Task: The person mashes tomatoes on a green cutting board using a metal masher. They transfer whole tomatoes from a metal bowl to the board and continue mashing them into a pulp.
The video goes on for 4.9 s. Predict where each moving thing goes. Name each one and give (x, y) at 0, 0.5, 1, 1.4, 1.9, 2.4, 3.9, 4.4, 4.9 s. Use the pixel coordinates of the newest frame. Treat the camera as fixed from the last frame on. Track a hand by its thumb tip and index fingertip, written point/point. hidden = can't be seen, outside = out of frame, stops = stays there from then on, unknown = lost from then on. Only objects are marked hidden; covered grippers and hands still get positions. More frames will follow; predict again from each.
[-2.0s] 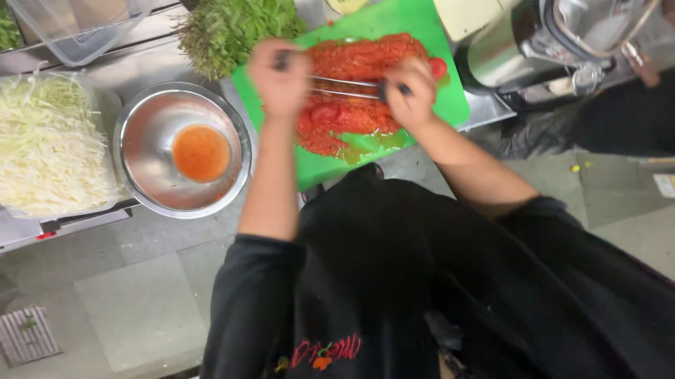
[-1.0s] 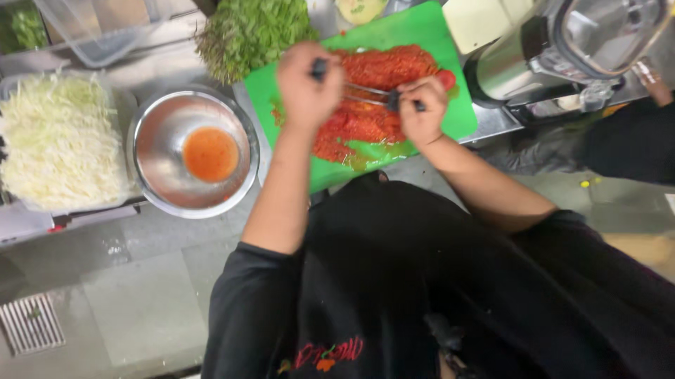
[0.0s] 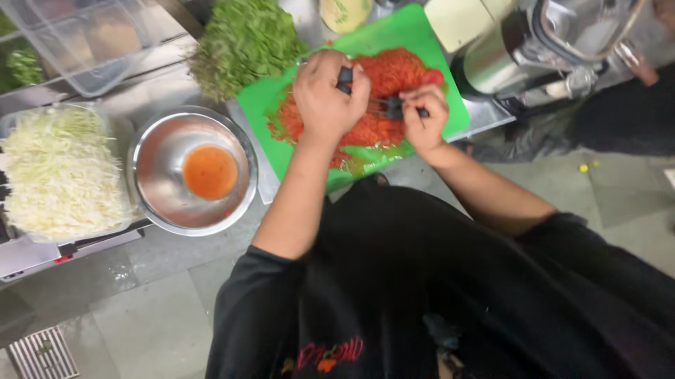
double-bladed metal mezzaluna chopper with black handles: (369, 103) (359, 111) (357, 108) (353, 103) (354, 103) (358, 106) (337, 105) (343, 95) (332, 92)
left hand: (335, 83)/(328, 83) (314, 105)/(311, 104) (317, 100)/(311, 100) (326, 75)/(316, 75) (305, 77)/(297, 78) (333, 89)/(324, 91) (292, 78)/(285, 80) (314, 63)/(303, 64) (288, 54)/(282, 57)
right hand: (401, 100)/(404, 103) (390, 107)/(393, 113) (388, 106)/(392, 109) (389, 83)/(392, 90) (374, 89)/(378, 93) (385, 92)/(387, 96) (375, 88)/(377, 91) (383, 66)/(387, 68) (369, 64)/(373, 66)

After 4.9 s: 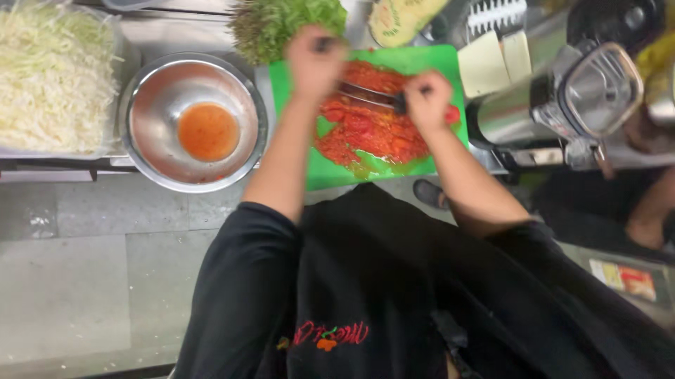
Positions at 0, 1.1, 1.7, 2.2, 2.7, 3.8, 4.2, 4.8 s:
double-bladed metal mezzaluna chopper with black handles: (367, 95) (387, 98) (328, 109) (333, 104) (327, 105) (320, 79) (334, 119) (353, 148)
left hand: (338, 46)/(332, 46) (356, 77)/(351, 71) (274, 94)/(269, 94) (272, 87)/(272, 90) (275, 81)/(275, 80) (270, 49)/(270, 52) (290, 83)/(294, 90) (324, 115)/(324, 109)
right hand: (409, 81)/(413, 84) (427, 91)/(428, 96) (368, 102)/(369, 101) (372, 108)/(369, 106) (377, 100)/(375, 100) (366, 66)/(367, 66) (365, 123)/(371, 119) (381, 151)/(385, 148)

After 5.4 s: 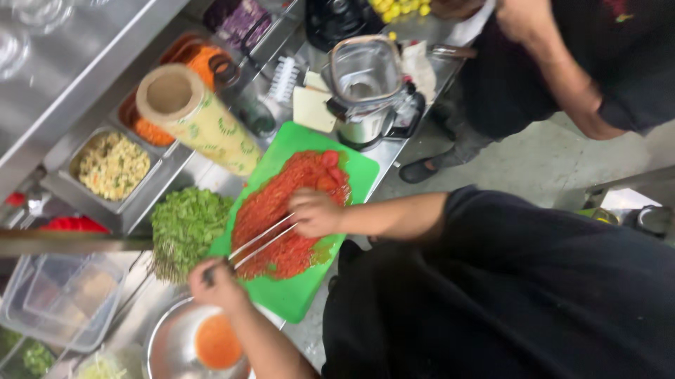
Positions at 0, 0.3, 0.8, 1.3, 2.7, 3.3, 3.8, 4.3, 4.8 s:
double-bladed metal mezzaluna chopper with black handles: (262, 241) (248, 253) (232, 250) (230, 239) (236, 249) (218, 252) (211, 252) (213, 247) (220, 230)
left hand: (219, 265)/(214, 265) (201, 272)/(197, 273) (170, 263)/(176, 267) (169, 251)/(172, 256) (181, 256)/(180, 258) (167, 275)/(169, 273) (160, 270)/(164, 272) (169, 263)/(168, 266) (179, 244)/(179, 245)
right hand: (291, 224)/(292, 223) (277, 229)/(279, 226) (260, 219)/(263, 217) (251, 204)/(252, 203) (261, 205)/(261, 206) (253, 210)/(253, 211) (249, 209)/(248, 210) (227, 201)/(227, 202) (226, 188)/(228, 188)

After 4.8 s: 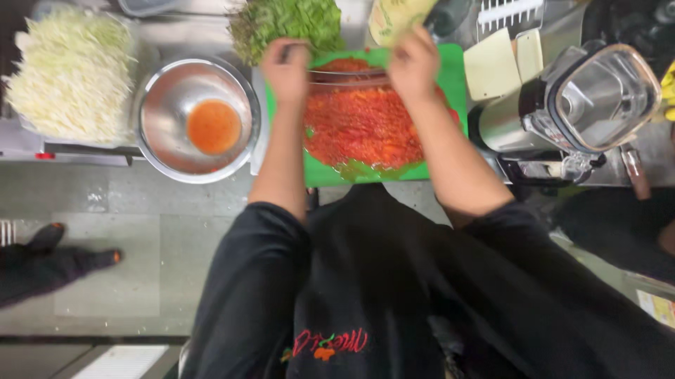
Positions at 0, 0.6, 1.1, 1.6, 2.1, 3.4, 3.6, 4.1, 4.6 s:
double-bladed metal mezzaluna chopper with black handles: (348, 78) (405, 94) (396, 124) (379, 124) (383, 117) (417, 94) (366, 87) (374, 79) (342, 47)
left hand: (308, 48)/(307, 48) (372, 56)/(361, 52) (358, 92)/(356, 92) (336, 98)/(333, 97) (347, 76)/(342, 76) (382, 63)/(371, 58) (334, 63)/(330, 56) (341, 52)/(332, 49) (298, 51)/(291, 51)
right hand: (396, 52)/(399, 55) (433, 70)/(436, 75) (420, 109)/(423, 113) (412, 131)/(412, 134) (420, 118)/(422, 119) (442, 75)/(440, 80) (416, 83)/(412, 83) (422, 72)/(420, 70) (387, 24)/(385, 24)

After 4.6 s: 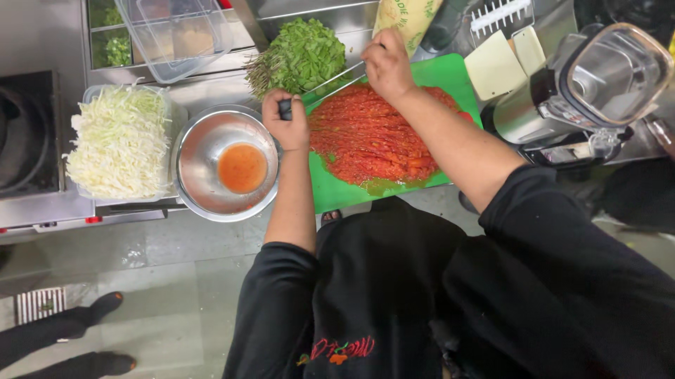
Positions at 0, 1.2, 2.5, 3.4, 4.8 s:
double-bladed metal mezzaluna chopper with black handles: (333, 85) (324, 100) (364, 130) (365, 133) (377, 137)
left hand: (296, 97)/(289, 99) (294, 116)/(288, 113) (334, 173)/(330, 157) (319, 122)/(316, 112) (345, 106)/(344, 108)
right hand: (371, 56)/(368, 58) (367, 88)/(365, 88) (403, 101)/(399, 99) (410, 121)/(421, 122) (419, 140)/(427, 145)

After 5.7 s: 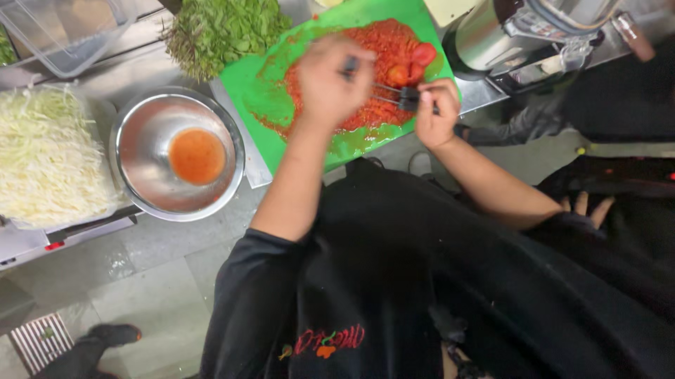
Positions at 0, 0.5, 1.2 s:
double-bladed metal mezzaluna chopper with black handles: (381, 92) (384, 93) (309, 101)
left hand: (343, 67)/(339, 69) (342, 74)/(342, 73) (254, 79)/(254, 78)
right hand: (414, 90)/(417, 96) (412, 93)/(413, 97) (353, 102)/(365, 103)

